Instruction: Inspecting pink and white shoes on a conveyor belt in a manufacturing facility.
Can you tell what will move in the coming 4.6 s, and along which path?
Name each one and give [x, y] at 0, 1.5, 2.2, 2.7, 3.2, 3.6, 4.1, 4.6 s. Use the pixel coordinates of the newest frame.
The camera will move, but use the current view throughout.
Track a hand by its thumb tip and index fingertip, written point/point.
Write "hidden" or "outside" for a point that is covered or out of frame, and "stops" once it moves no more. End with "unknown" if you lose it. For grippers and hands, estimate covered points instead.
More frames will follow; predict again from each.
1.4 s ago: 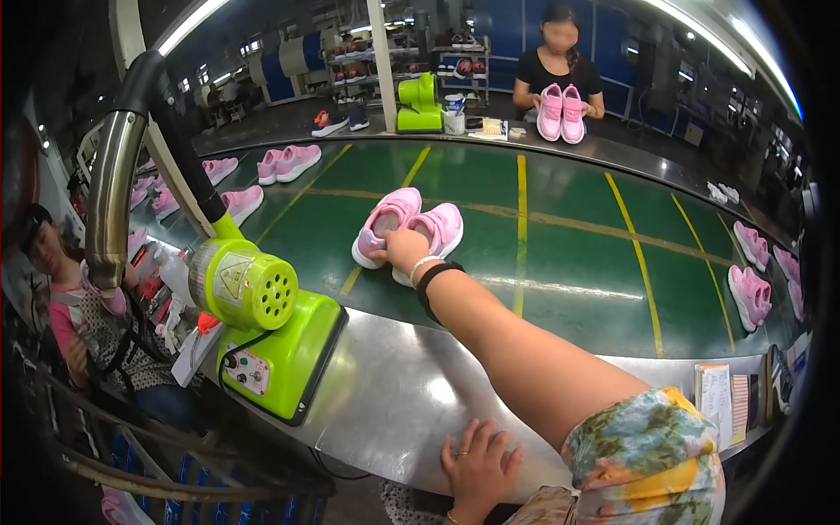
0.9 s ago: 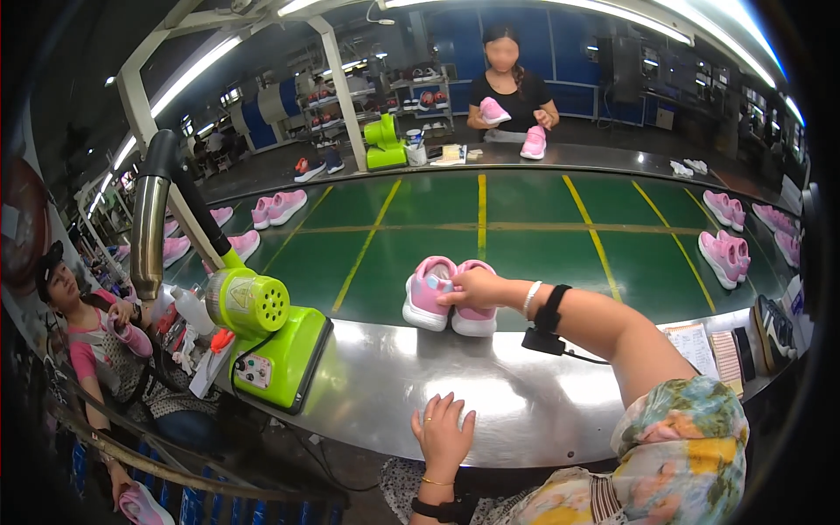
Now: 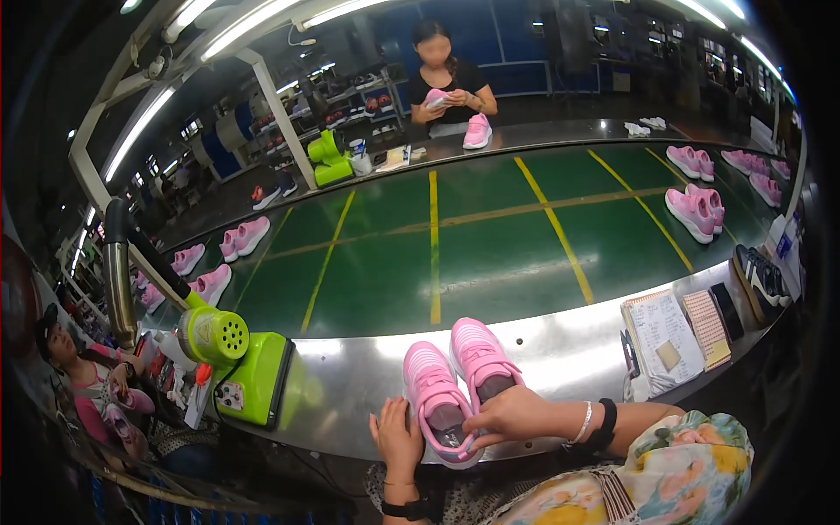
pink and white sneaker (left foot): [438, 400] [428, 395] [428, 395] [428, 395] [425, 389] [416, 398] [415, 394] [405, 384]
pink and white sneaker (right foot): [487, 371] [471, 361] [470, 366] [472, 368] [474, 366] [486, 370] [483, 369] [469, 356]
right hand: [476, 451]/[470, 431] [464, 433]/[463, 401] [472, 421]/[484, 404] [475, 422]/[487, 405] [495, 379]/[493, 350] [509, 384]/[490, 369] [506, 391]/[488, 370] [501, 407]/[496, 353]

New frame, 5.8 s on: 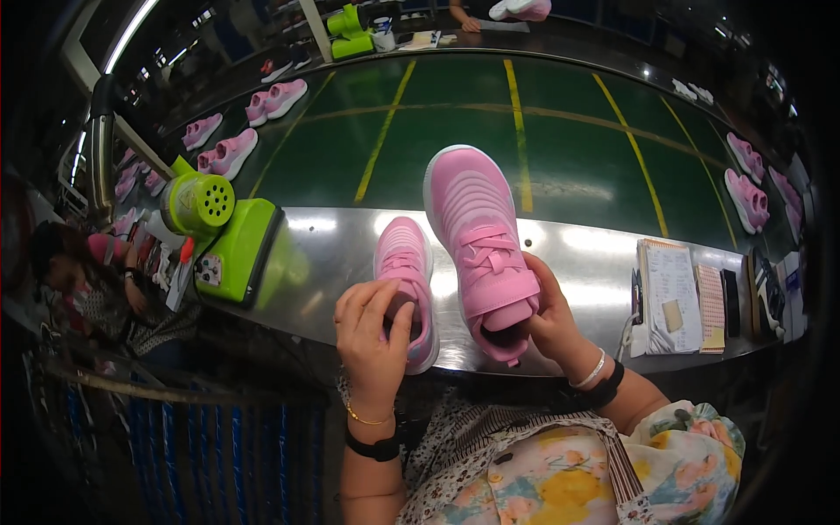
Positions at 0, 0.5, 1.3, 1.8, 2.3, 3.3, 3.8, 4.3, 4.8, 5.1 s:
pink and white sneaker (left foot): [407, 289] [398, 262] [398, 262] [407, 288] [412, 267] [412, 299] [412, 300] [405, 285] stops
pink and white sneaker (right foot): [482, 252] [466, 261] [487, 251] [494, 257] [489, 250] [497, 273] [494, 271] [485, 266] stops
left hand: [398, 307]/[387, 284] [441, 294]/[436, 287] [379, 308]/[355, 284] [377, 325]/[386, 301] [415, 335]/[377, 289] [377, 300]/[372, 284] [383, 306]/[382, 283] [375, 289]/[402, 270] stops
right hand: [510, 315]/[515, 254] [513, 326]/[508, 274] [520, 302]/[522, 251] [528, 297]/[508, 263] [509, 321]/[518, 256] [524, 259]/[524, 235] [520, 268]/[511, 242] [511, 258]/[485, 254] [502, 260]/[472, 255] [504, 259]/[473, 257]

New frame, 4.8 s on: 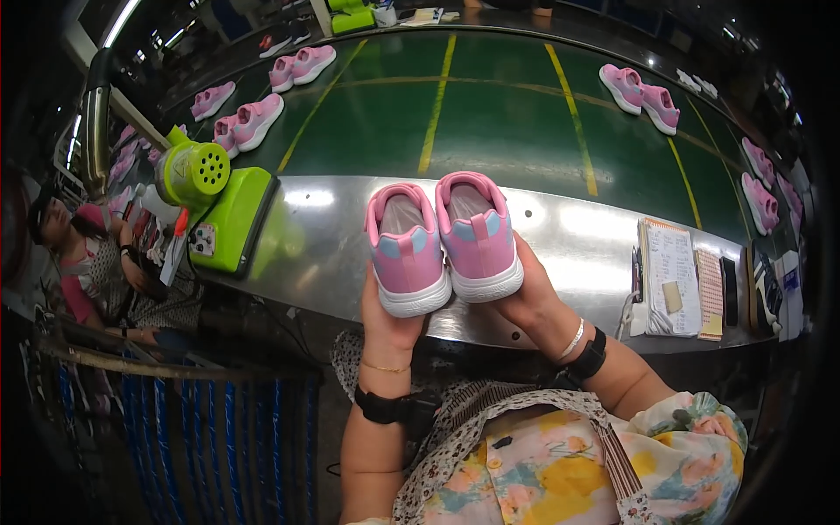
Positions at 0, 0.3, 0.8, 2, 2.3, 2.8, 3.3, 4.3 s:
pink and white sneaker (left foot): [407, 249] [408, 250] [397, 252] [485, 173] [519, 136] [518, 143] [547, 102] [586, 89]
pink and white sneaker (right foot): [479, 238] [468, 238] [479, 216] [505, 219] [510, 184] [603, 153] [614, 97] [622, 100]
left hand: [376, 258]/[401, 238] [374, 258]/[403, 238] [370, 260]/[403, 243] [383, 277]/[385, 266] [381, 279]/[383, 270] [379, 279]/[382, 271] [381, 279]/[384, 272] [389, 280]/[389, 275]
right hand: [505, 229]/[475, 223] [507, 229]/[476, 225] [505, 237]/[481, 225] [531, 246]/[508, 211] [603, 201]/[532, 179] [583, 198]/[521, 178] [550, 156]/[558, 132] [452, 184]/[457, 174]

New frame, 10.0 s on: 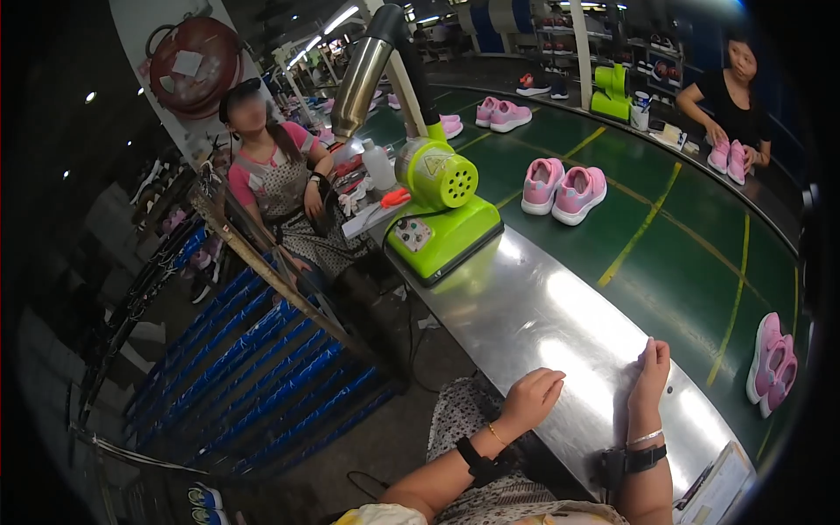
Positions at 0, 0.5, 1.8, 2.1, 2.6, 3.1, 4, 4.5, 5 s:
pink and white sneaker (left foot): [542, 186] [542, 186] [542, 186] [542, 186] [542, 186] [542, 186] [588, 234] [578, 361] [567, 359]
pink and white sneaker (right foot): [580, 196] [580, 196] [580, 196] [580, 196] [580, 196] [580, 196] [623, 256] [630, 365] [618, 375]
left hand: [560, 381]/[562, 374] [560, 381]/[563, 374] [544, 380]/[546, 377] [526, 319]/[528, 313] [507, 298]/[507, 295] [505, 303]/[504, 304] [508, 299]/[503, 303] [503, 296]/[503, 298] [509, 331]/[510, 323]
right hand: [651, 339]/[646, 350] [651, 339]/[647, 351] [627, 339]/[625, 348] [652, 341]/[648, 352] [660, 341]/[656, 351] [625, 279]/[625, 284] [592, 242]/[606, 253] [584, 419]/[597, 401] [658, 394]/[665, 378]

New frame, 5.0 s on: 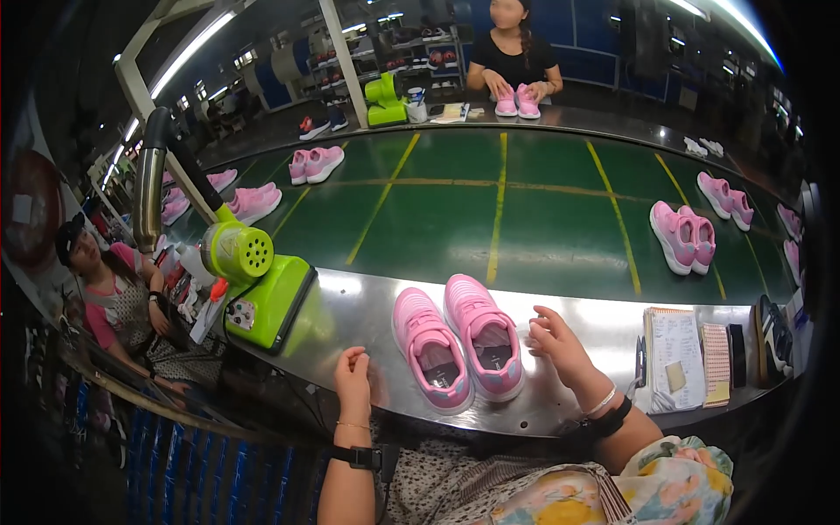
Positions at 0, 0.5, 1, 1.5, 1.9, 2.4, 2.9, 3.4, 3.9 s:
pink and white sneaker (left foot): [432, 349] [427, 344] [408, 300] [406, 304] [409, 305] [407, 306] [405, 322] stops
pink and white sneaker (right foot): [483, 336] [480, 332] [468, 287] [468, 289] [471, 286] [468, 287] [479, 295] [473, 299] [469, 293]
left hand: [364, 355]/[363, 348] [432, 371]/[408, 343] [432, 364]/[395, 329] [431, 366]/[396, 333] [433, 365]/[398, 333] [429, 366]/[395, 337] [384, 359]/[394, 341] [388, 363]/[394, 340] [368, 361]/[389, 340]
right hand: [532, 327]/[533, 310] [500, 347]/[499, 316] [493, 331]/[500, 291] [491, 336]/[496, 294] [492, 336]/[498, 293] [490, 334]/[497, 293] [503, 316]/[484, 306] [496, 322]/[477, 315] [506, 313]/[483, 299]

